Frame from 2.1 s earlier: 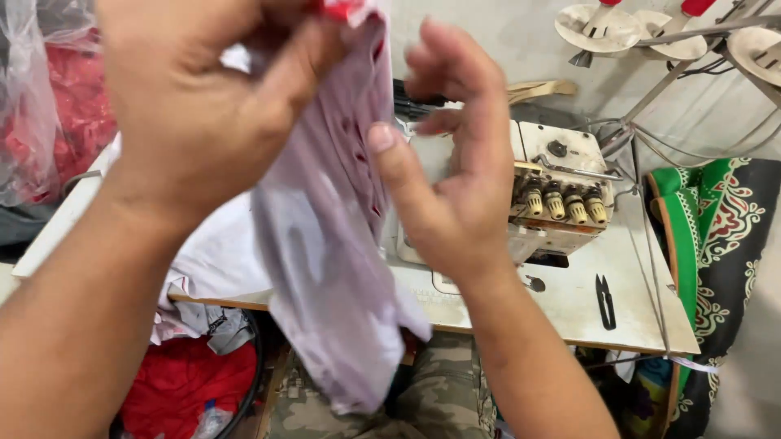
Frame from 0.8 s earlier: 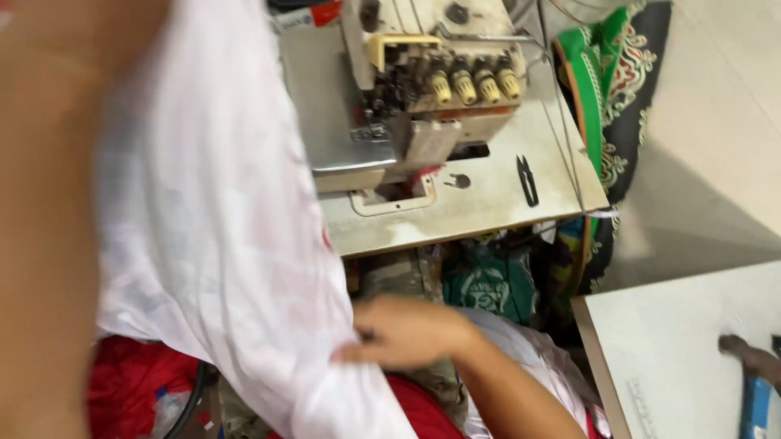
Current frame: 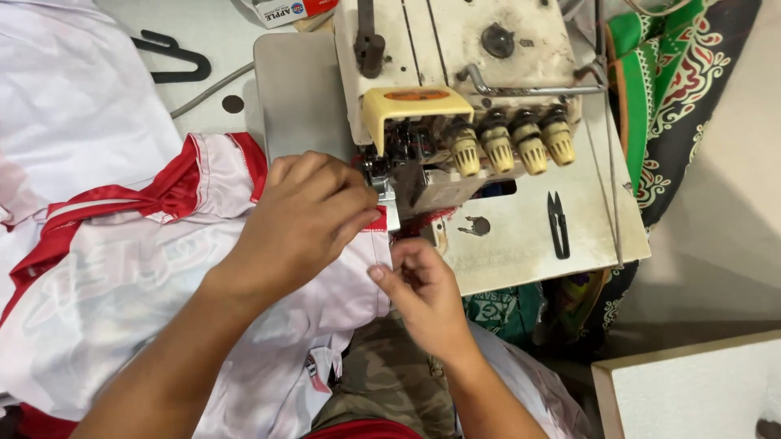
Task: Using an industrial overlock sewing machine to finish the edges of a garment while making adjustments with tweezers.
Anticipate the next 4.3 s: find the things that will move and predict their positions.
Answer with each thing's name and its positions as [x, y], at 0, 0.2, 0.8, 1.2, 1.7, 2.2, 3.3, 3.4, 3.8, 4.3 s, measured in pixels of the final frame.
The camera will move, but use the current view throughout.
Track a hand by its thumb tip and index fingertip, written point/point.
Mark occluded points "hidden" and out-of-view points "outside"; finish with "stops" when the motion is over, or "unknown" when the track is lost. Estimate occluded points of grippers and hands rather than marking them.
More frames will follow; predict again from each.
white jersey with red trim: [183, 293] [186, 277] [196, 266] [193, 272] [205, 264] [210, 256] [271, 238] [279, 232] [293, 215] [284, 228]
left hand: [375, 211]/[369, 204] [368, 205]/[364, 203] [367, 187]/[364, 184] [362, 185]/[357, 185] [361, 192]/[357, 188] [359, 186]/[355, 187] [306, 77]/[296, 85] [304, 78]/[297, 83] [294, 76]/[292, 81] [293, 72]/[293, 74]
right hand: [376, 272]/[383, 264] [378, 265]/[384, 220] [388, 247]/[389, 201] [389, 240]/[388, 194] [389, 303]/[386, 305] [390, 302]/[387, 309] [382, 259]/[383, 270] [381, 260]/[383, 270] [378, 252]/[384, 263] [503, 158]/[514, 146]

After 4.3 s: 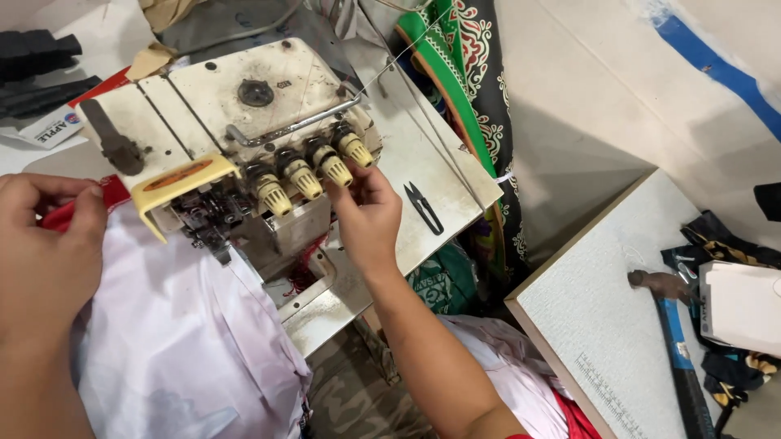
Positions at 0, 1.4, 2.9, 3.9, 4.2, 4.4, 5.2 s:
white jersey with red trim: [171, 335] [125, 366] [125, 366] [125, 366] [125, 366] [125, 366] [82, 436]
black thread snips: [423, 209] [426, 199] [331, 207] [329, 206] [348, 213] [356, 209] [402, 216]
left hand: [85, 191]/[86, 192] [351, 203]/[333, 182] [326, 191]/[331, 190] [329, 192]/[333, 187] [335, 201]/[331, 192] [342, 203]/[329, 200] [170, 263]/[167, 225]
right hand: [329, 182]/[336, 167] [435, 192]/[429, 194] [346, 216]/[327, 214] [349, 213]/[331, 216] [372, 211]/[354, 208] [373, 210]/[362, 202] [283, 337]/[298, 339]

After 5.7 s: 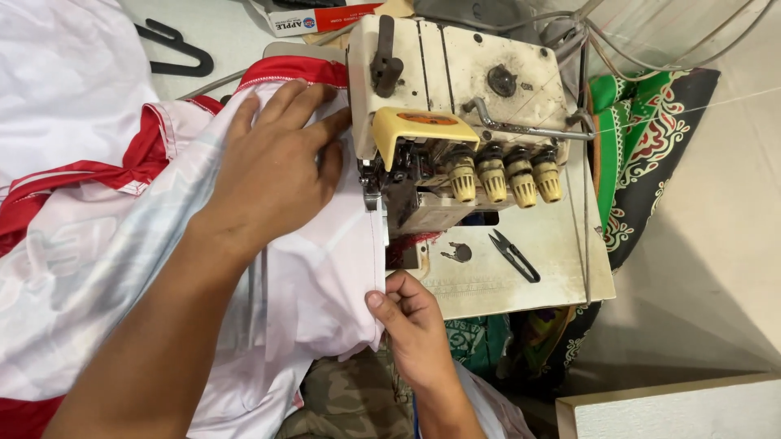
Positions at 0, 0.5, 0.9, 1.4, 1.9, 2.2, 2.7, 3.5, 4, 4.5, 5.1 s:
white jersey with red trim: [171, 256] [231, 270] [247, 256] [244, 255] [243, 255] [244, 252] [242, 246] [246, 242] [253, 239] [256, 231] [260, 231]
left hand: [336, 145]/[351, 110] [351, 126]/[348, 82] [346, 121]/[345, 77] [347, 121]/[347, 79] [345, 111]/[346, 69] [341, 95]/[345, 60] [341, 89]/[345, 55] [338, 64]/[343, 32] [332, 41]/[326, 59] [330, 25]/[315, 55] [330, 9]/[312, 40]
right hand: [371, 293]/[379, 303] [370, 296]/[371, 296] [371, 297]/[362, 292] [372, 294]/[364, 293] [376, 289]/[371, 288] [376, 287]/[370, 285] [374, 285]/[367, 276] [374, 283]/[370, 290] [375, 282]/[369, 278] [376, 280]/[369, 274] [377, 281]/[373, 284]

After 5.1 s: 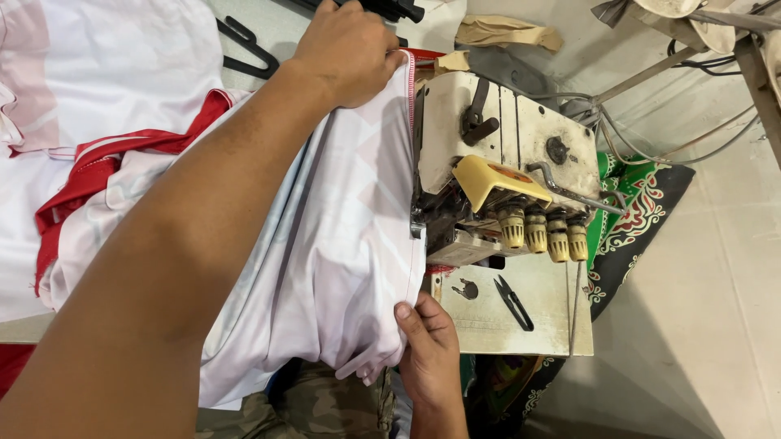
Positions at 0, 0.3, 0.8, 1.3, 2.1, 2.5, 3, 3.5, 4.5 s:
white jersey with red trim: [299, 238] [299, 237] [304, 234] [239, 187] [231, 240] [274, 226] [252, 190] [271, 203] [257, 189]
left hand: [405, 52]/[379, 73] [401, 42]/[377, 56] [371, 29]/[361, 45] [276, 240]/[299, 231] [213, 328]/[244, 267] [254, 71]/[244, 51] [406, 217]/[407, 187] [423, 279]/[429, 266] [408, 244]/[416, 226]
right hand: [402, 307]/[394, 308] [402, 305]/[396, 306] [398, 293]/[389, 287] [406, 297]/[397, 289] [401, 298]/[394, 286] [386, 313]/[380, 327] [404, 300]/[392, 312] [398, 309]/[388, 316] [408, 281]/[402, 298]

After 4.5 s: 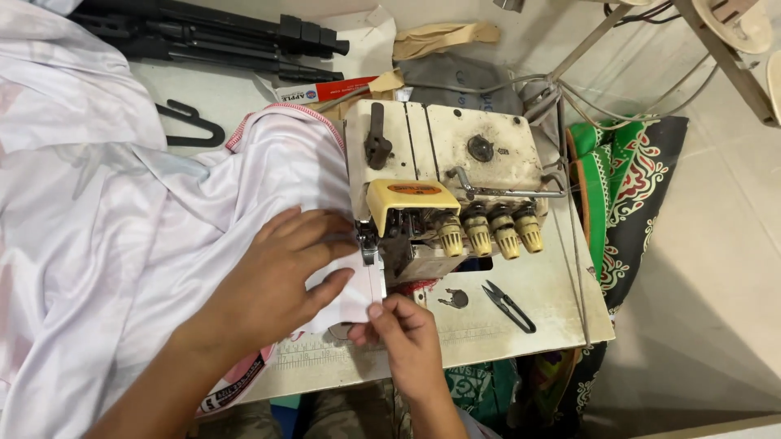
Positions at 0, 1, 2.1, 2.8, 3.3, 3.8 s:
white jersey with red trim: [195, 256] [89, 264] [63, 272] outside outside outside
black thread snips: [509, 306] [510, 309] [346, 265] [504, 305] [497, 316] [293, 433]
left hand: [350, 275]/[359, 255] [287, 173]/[285, 160] [256, 298]/[246, 302] [209, 301]/[203, 248] [198, 393]/[209, 383] outside
right hand: [372, 308]/[371, 325] [502, 321]/[508, 301] [337, 285]/[347, 262] [491, 308]/[504, 291] [509, 317]/[493, 318] outside/[280, 415]

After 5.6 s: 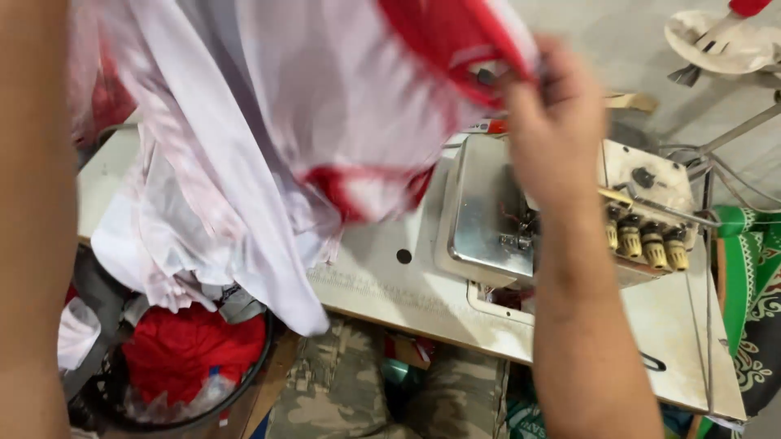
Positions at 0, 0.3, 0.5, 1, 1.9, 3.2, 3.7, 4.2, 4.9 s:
white jersey with red trim: [305, 110] [311, 178] [293, 197] [284, 203] [377, 231] [417, 223] [411, 226] [411, 244] [416, 239]
right hand: [503, 86]/[495, 61] [410, 306]/[403, 261] [377, 344]/[374, 313] [417, 319]/[417, 313] [492, 311]/[481, 292] [522, 292]/[524, 277] [501, 336]/[493, 347] [506, 314]/[492, 319] [502, 363]/[487, 362]

